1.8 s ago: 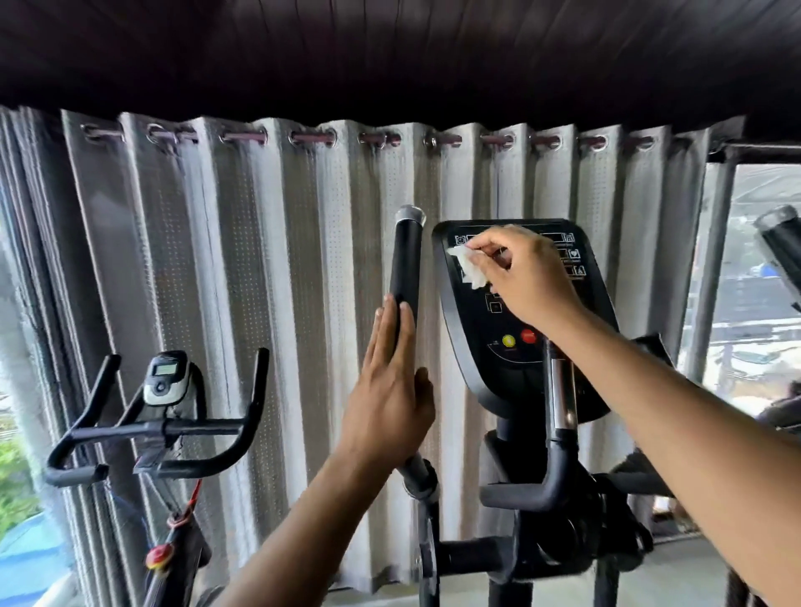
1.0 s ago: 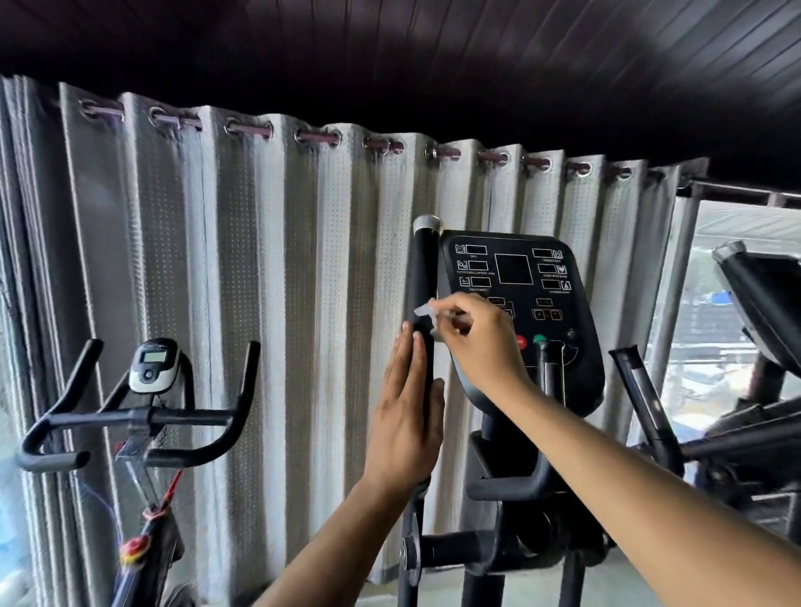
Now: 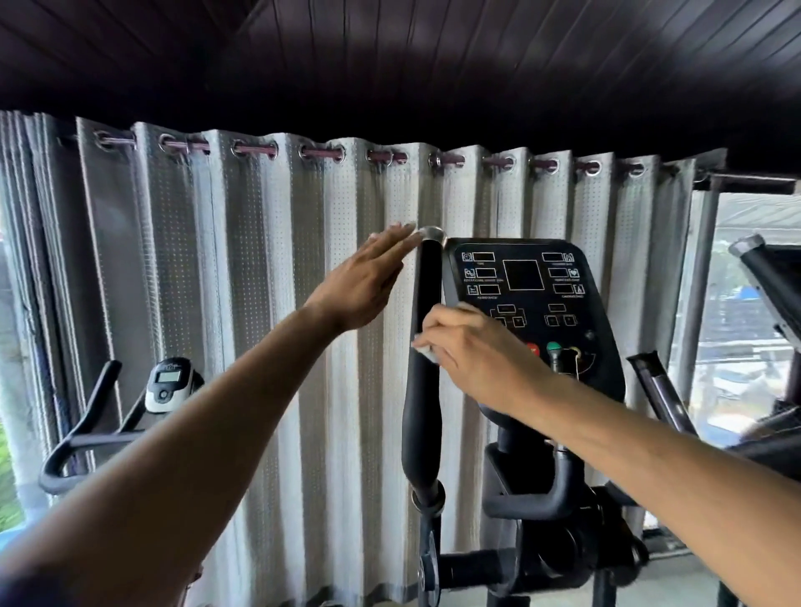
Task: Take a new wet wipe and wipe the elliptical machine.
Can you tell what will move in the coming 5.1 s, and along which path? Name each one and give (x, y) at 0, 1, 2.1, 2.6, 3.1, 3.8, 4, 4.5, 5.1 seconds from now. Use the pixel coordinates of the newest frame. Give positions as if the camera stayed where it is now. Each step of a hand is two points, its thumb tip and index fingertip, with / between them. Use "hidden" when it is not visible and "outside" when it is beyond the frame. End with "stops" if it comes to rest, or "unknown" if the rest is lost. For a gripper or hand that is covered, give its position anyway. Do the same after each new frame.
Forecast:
white wet wipe: (424, 349) (398, 318) (401, 415) (410, 411) (449, 470) (434, 487) (432, 490) hidden hidden
left hand: (388, 264)/(418, 231) (429, 229)/(449, 221) (441, 301)/(459, 265) (443, 301)/(452, 265) (448, 353)/(444, 291) (438, 380)/(427, 325) (430, 380)/(423, 326) (435, 378)/(423, 328) (440, 379)/(424, 328)
right hand: (437, 352)/(419, 351) (412, 315)/(395, 327) (423, 418)/(397, 415) (435, 431)/(412, 416) (456, 473)/(454, 454) (443, 482)/(436, 476) (436, 489)/(432, 479) (428, 449)/(434, 464) (438, 476)/(447, 479)

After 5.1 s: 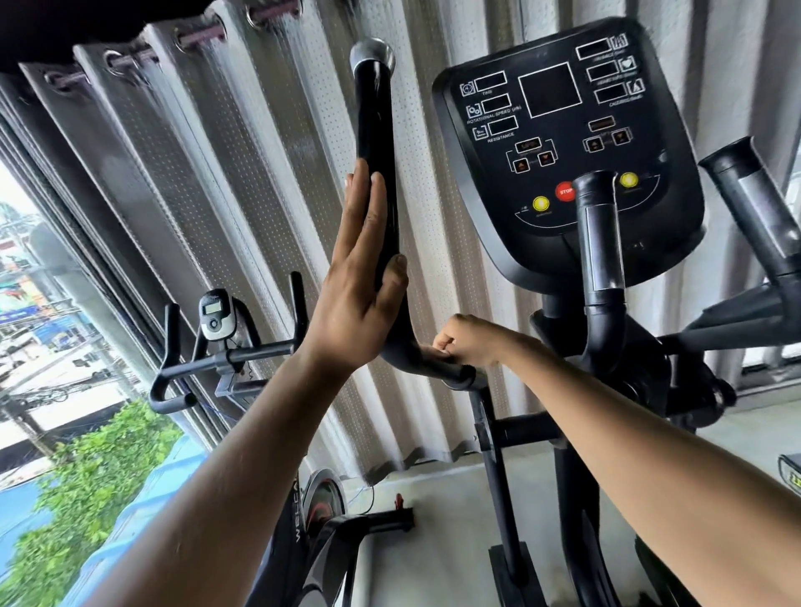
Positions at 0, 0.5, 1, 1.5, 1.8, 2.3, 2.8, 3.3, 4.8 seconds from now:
white wet wipe: hidden hidden (459, 380) (444, 377) (412, 371) (408, 425) hidden hidden (351, 110)
left hand: (399, 249)/(374, 190) (395, 250)/(372, 187) (395, 248)/(372, 187) (394, 253)/(374, 191) (397, 253)/(376, 192) (404, 341)/(401, 306) (457, 402)/(466, 382) (442, 384)/(459, 358) (445, 403)/(461, 325)
right hand: (456, 355)/(461, 358) (417, 330)/(423, 341) (452, 384)/(462, 372) (427, 381)/(438, 367) (390, 376)/(399, 351) (412, 427)/(405, 407) (389, 370)/(407, 373) (402, 356)/(407, 348) (344, 98)/(365, 105)

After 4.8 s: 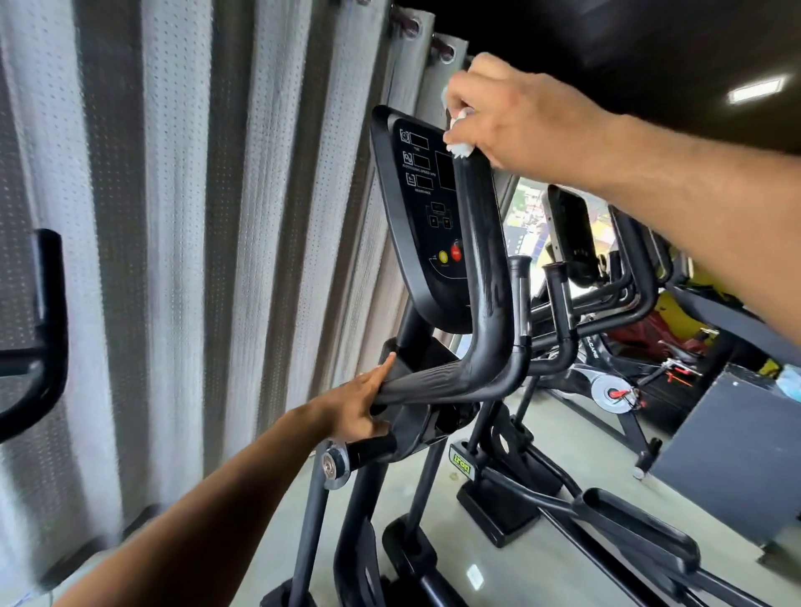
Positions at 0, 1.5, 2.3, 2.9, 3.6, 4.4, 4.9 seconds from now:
white wet wipe: (461, 135) (530, 342) (500, 210) (431, 127) (419, 121) (444, 137) (460, 145)
left hand: (391, 431)/(393, 352) (468, 401)/(467, 385) (443, 232)/(420, 200) (424, 187)/(406, 152) (423, 187)/(406, 154) (439, 194)/(414, 162) (451, 206)/(440, 170)
right hand: (478, 127)/(468, 138) (542, 339)/(534, 322) (510, 207)/(505, 200) (443, 123)/(436, 117) (419, 130)/(414, 126) (448, 141)/(441, 141) (462, 147)/(469, 145)

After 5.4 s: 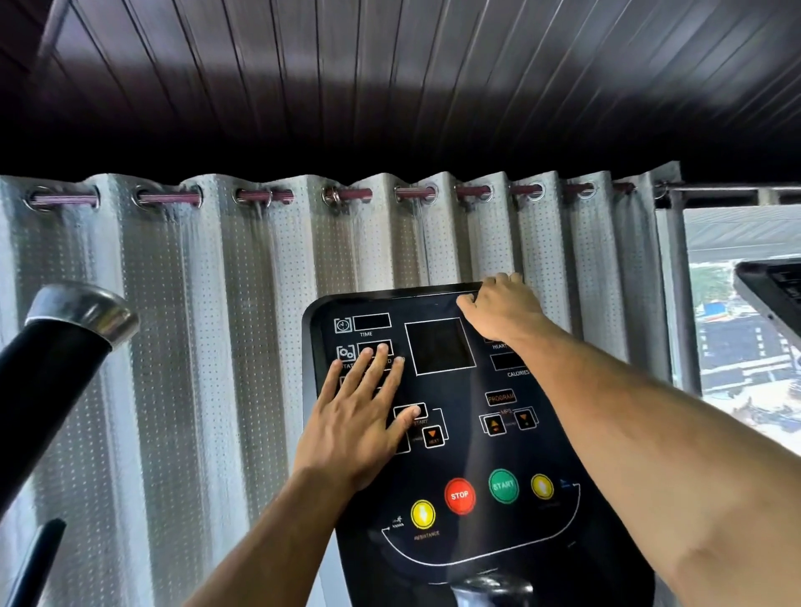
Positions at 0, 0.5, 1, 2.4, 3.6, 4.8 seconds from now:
white wet wipe: (496, 294) (529, 294) (568, 354) (590, 414) (546, 349) (599, 474)
left hand: (414, 405)/(400, 348) (410, 402)/(398, 353) (410, 401)/(396, 355) (407, 406)/(390, 359) (400, 408)/(386, 369) (399, 418)/(378, 379)
right hand: (468, 294)/(497, 291) (540, 302)/(533, 312) (571, 349)/(573, 348) (583, 435)/(612, 424) (551, 360)/(550, 353) (610, 490)/(617, 486)

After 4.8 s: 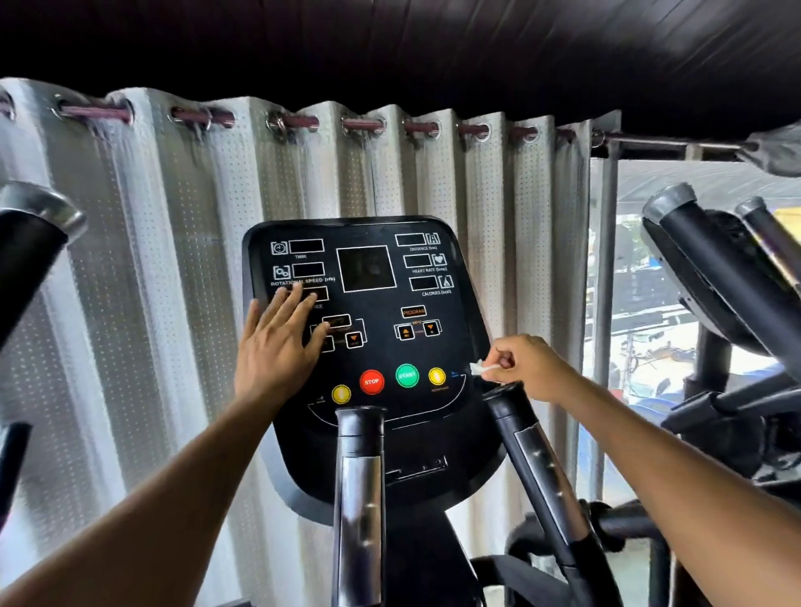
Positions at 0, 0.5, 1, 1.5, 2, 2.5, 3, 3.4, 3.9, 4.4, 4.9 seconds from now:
white wet wipe: (481, 368) (429, 231) (282, 224) (236, 255) (239, 230) (242, 248) (244, 309) (259, 231) (340, 222) (300, 233) (433, 238)
left hand: (323, 323)/(309, 295) (306, 324)/(272, 287) (291, 320)/(259, 286) (280, 322)/(255, 289) (273, 376)/(251, 336) (269, 377)/(251, 340) (260, 391)/(258, 349) (262, 392)/(259, 347) (264, 391)/(257, 345) (266, 392)/(259, 346) (272, 386)/(255, 342)
right hand: (487, 379)/(491, 375) (440, 233)/(438, 230) (297, 220)/(293, 224) (258, 243)/(241, 253) (289, 235)/(240, 227) (276, 258)/(240, 247) (269, 311)/(238, 318) (283, 253)/(267, 237) (359, 241)/(358, 247) (314, 258)/(307, 261) (448, 242)/(445, 244)

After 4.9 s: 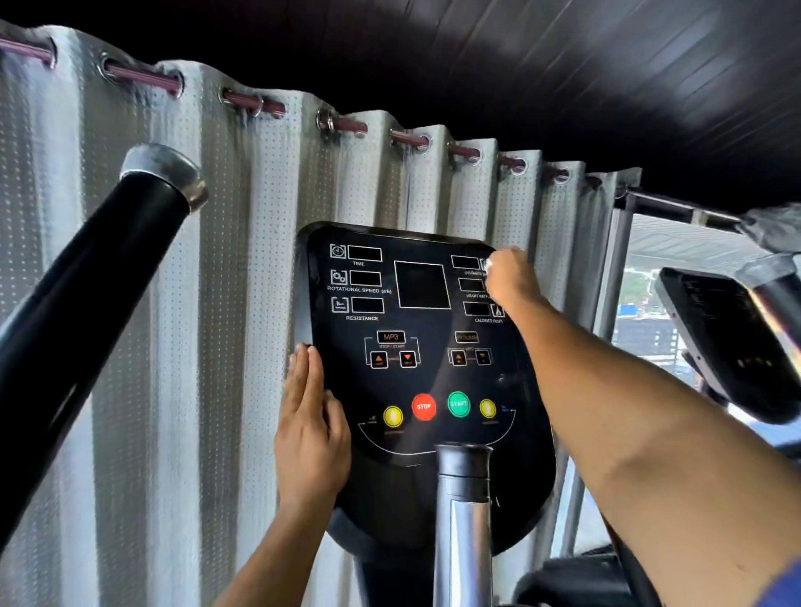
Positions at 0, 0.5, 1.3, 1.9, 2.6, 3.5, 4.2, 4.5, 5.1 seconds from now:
white wet wipe: (487, 264) (346, 282) (492, 283) (329, 304) (445, 294) (388, 331) (505, 350) (355, 388) (459, 419)
left hand: (322, 398)/(310, 348) (319, 396)/(310, 347) (319, 395)/(309, 348) (318, 394)/(310, 344) (314, 392)/(307, 347) (311, 393)/(306, 349) (309, 398)/(307, 351) (304, 395)/(305, 354) (304, 403)/(304, 352)
right hand: (503, 271)/(497, 272) (355, 290)/(351, 290) (470, 310)/(485, 294) (346, 353)/(333, 313) (417, 336)/(432, 298) (379, 400)/(384, 340) (468, 384)/(485, 349) (376, 472)/(357, 406) (431, 508)/(472, 434)

